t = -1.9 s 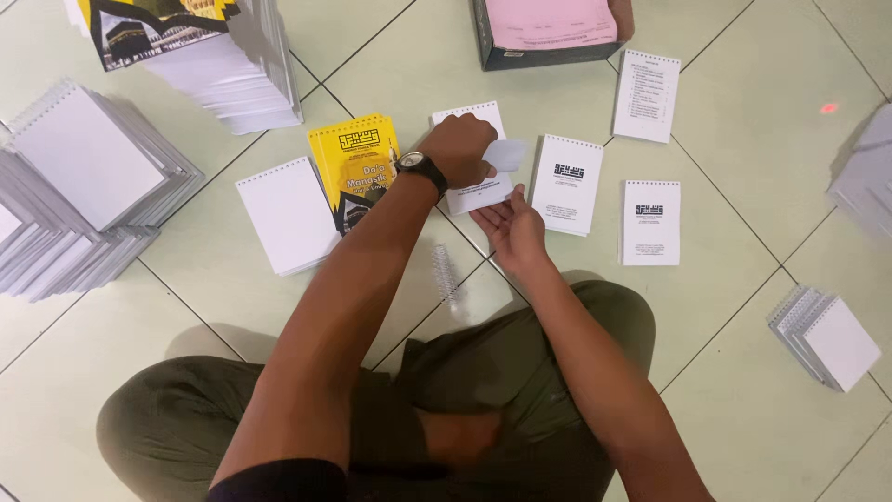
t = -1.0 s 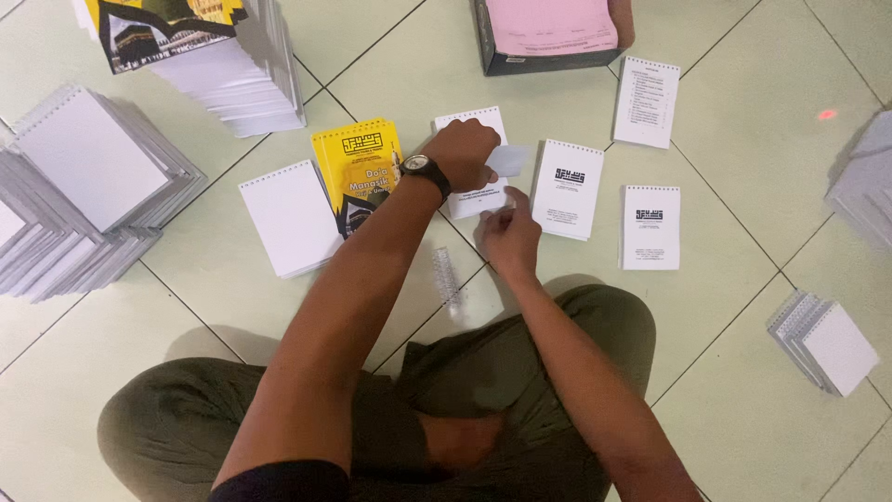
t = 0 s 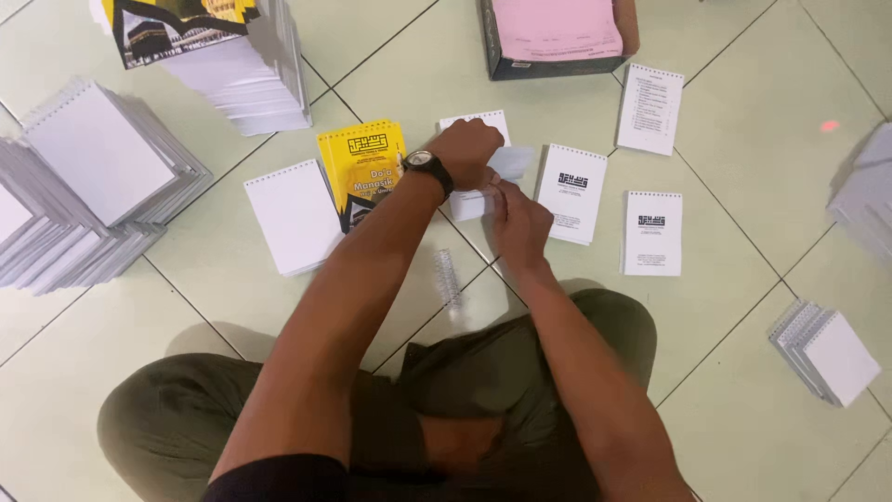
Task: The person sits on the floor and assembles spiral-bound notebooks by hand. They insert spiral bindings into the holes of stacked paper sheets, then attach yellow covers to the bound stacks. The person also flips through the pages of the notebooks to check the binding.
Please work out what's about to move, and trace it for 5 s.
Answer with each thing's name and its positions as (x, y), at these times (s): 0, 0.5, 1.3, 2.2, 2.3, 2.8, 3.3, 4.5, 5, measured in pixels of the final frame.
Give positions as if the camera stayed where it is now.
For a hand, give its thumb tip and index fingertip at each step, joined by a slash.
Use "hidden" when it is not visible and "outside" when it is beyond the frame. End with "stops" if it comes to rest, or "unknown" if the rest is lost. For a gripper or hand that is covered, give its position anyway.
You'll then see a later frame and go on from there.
white punched page stack: (482, 158) (482, 157) (482, 157) (482, 142) (491, 133) (508, 85) (501, 127) (483, 155) (483, 157)
white page bundle with black logo: hidden hidden hidden (469, 194) (474, 188) (631, 219) (661, 225) stops
left hand: (491, 180)/(484, 159) (495, 176)/(489, 156) (475, 192)/(494, 156) (479, 164)/(491, 129) (475, 153)/(488, 119) (476, 121)/(492, 83) (479, 161)/(495, 133) (486, 171)/(489, 146) (491, 172)/(484, 153)
right hand: (496, 191)/(494, 190) (490, 196)/(492, 196) (500, 193)/(509, 194) (475, 193)/(506, 178) (487, 182)/(507, 174) (664, 228)/(660, 199) (679, 229)/(710, 196) (502, 209)/(503, 209) (501, 209)/(500, 205)

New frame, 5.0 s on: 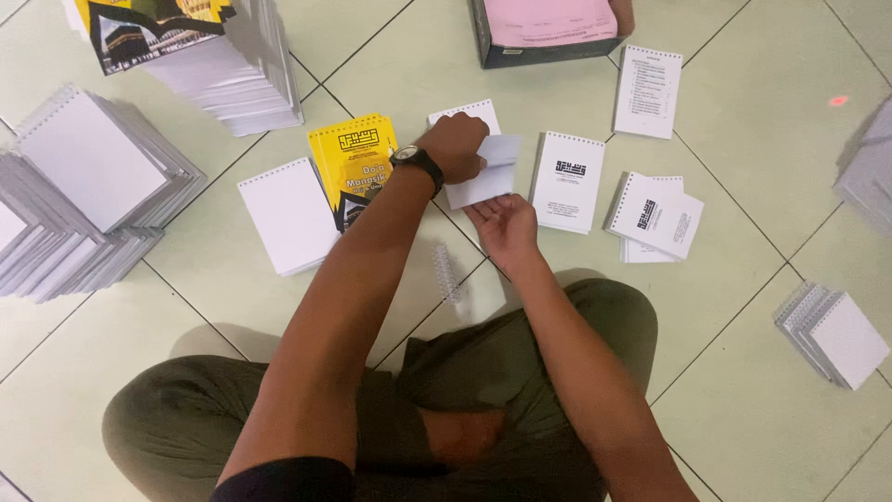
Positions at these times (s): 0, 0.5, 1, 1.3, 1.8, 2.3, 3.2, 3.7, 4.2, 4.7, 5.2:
white punched page stack: (477, 148) (476, 149) (475, 148) (476, 148) (476, 148) (476, 147) (496, 62) (503, 84) (494, 93) (480, 156) (480, 161)
white page bundle with black logo: hidden hidden hidden hidden hidden (482, 186) (512, 176) (673, 208) stops
left hand: (484, 163)/(478, 143) (485, 159)/(477, 145) (487, 158)/(480, 138) (489, 161)/(481, 138) (490, 160)/(486, 133) (487, 159)/(485, 134) (481, 89)/(490, 73) (481, 112)/(499, 93) (502, 126)/(513, 108) (477, 177)/(482, 163) (484, 166)/(484, 153)
right hand: (497, 200)/(495, 196) (499, 203)/(490, 191) (500, 202)/(492, 193) (499, 199)/(489, 189) (499, 199)/(495, 194) (497, 196)/(490, 190) (536, 206)/(540, 213) (676, 247)/(672, 243) (539, 184)/(524, 189) (539, 172)/(480, 178) (532, 178)/(486, 178)

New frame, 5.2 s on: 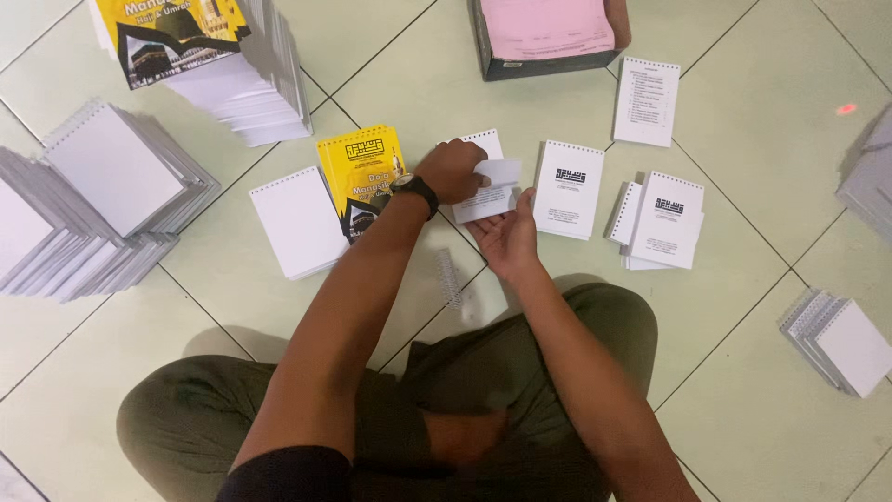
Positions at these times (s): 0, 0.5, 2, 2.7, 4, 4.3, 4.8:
right hand: (530, 186)/(486, 187) (534, 185)/(490, 186) (531, 186)/(488, 187) (531, 187)/(489, 187) (492, 214)/(485, 201) (492, 213)/(487, 200) (491, 188)/(479, 194)

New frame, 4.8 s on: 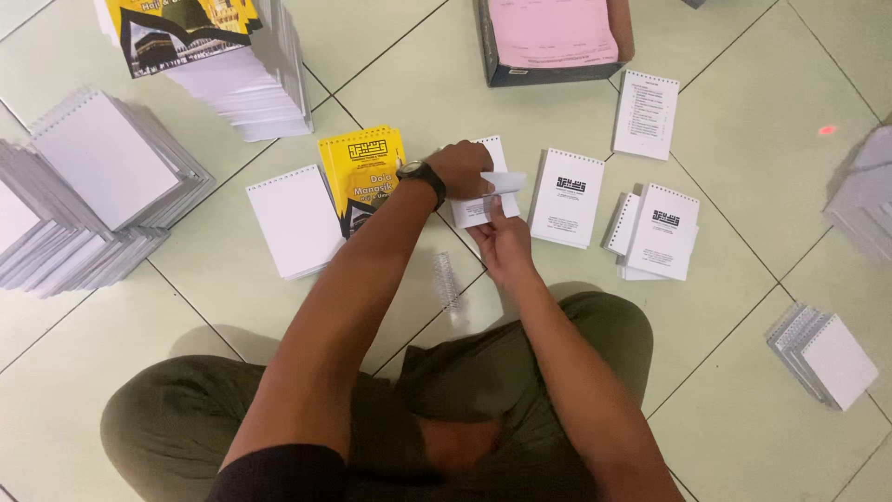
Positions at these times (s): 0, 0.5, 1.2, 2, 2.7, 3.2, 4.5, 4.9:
white punched page stack: (486, 177) (501, 175) (493, 164) (487, 222) (486, 196) (489, 202) (247, 232) (234, 237)
white page bundle with black logo: (485, 211) (482, 171) (685, 219) (662, 230) stops
yellow printed front cover: (367, 183) (367, 183) (367, 183) (367, 183) (367, 183) (367, 183) (374, 171) (291, 195)
left hand: (494, 185)/(491, 174) (482, 188)/(485, 181) (454, 191)/(462, 161) (494, 310)/(482, 246) (459, 205)/(451, 167) (463, 223)/(455, 199) (235, 228)/(223, 223) (219, 225)/(221, 215)
right hand: (492, 195)/(479, 200) (496, 203)/(491, 203) (712, 234)/(721, 213) (503, 237)/(502, 215) (491, 215)/(500, 185) (478, 230)/(483, 200) (393, 189)/(407, 186) (315, 220)/(342, 188)

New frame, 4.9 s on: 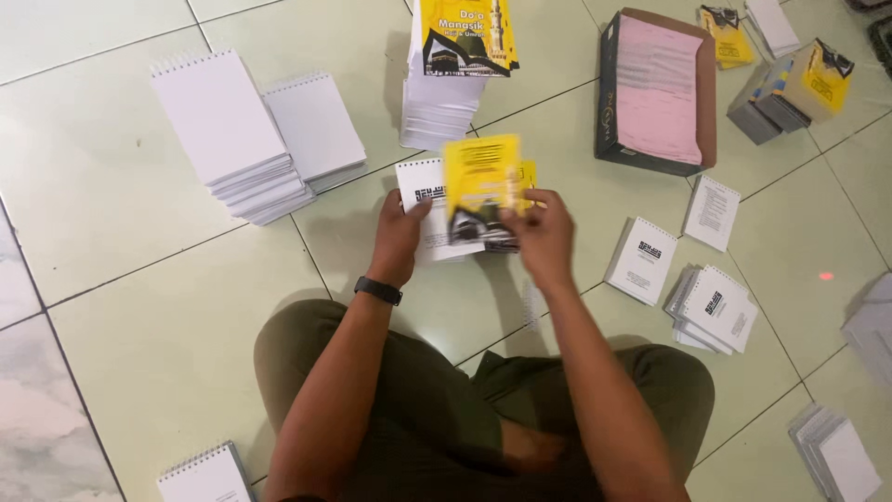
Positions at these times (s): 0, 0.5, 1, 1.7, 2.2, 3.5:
white punched page stack: (432, 209) (388, 187) (389, 183) (394, 192) (490, 243) (501, 292)
yellow printed front cover: (484, 190) (397, 180) (401, 175) (405, 186) (494, 190) hidden
back cover with white inner side: (437, 221) (437, 221) (431, 238) (497, 268) (489, 247) (498, 297)
left hand: (430, 196)/(425, 190) (381, 180)/(375, 160) (383, 180)/(374, 161) (393, 184)/(387, 168) (484, 227)/(467, 201) (507, 286)/(483, 281)
right hand: (502, 212)/(524, 195) (423, 266)/(433, 231) (433, 265)/(430, 263) (543, 286)/(529, 283) (490, 279)/(502, 242) (498, 302)/(506, 291)

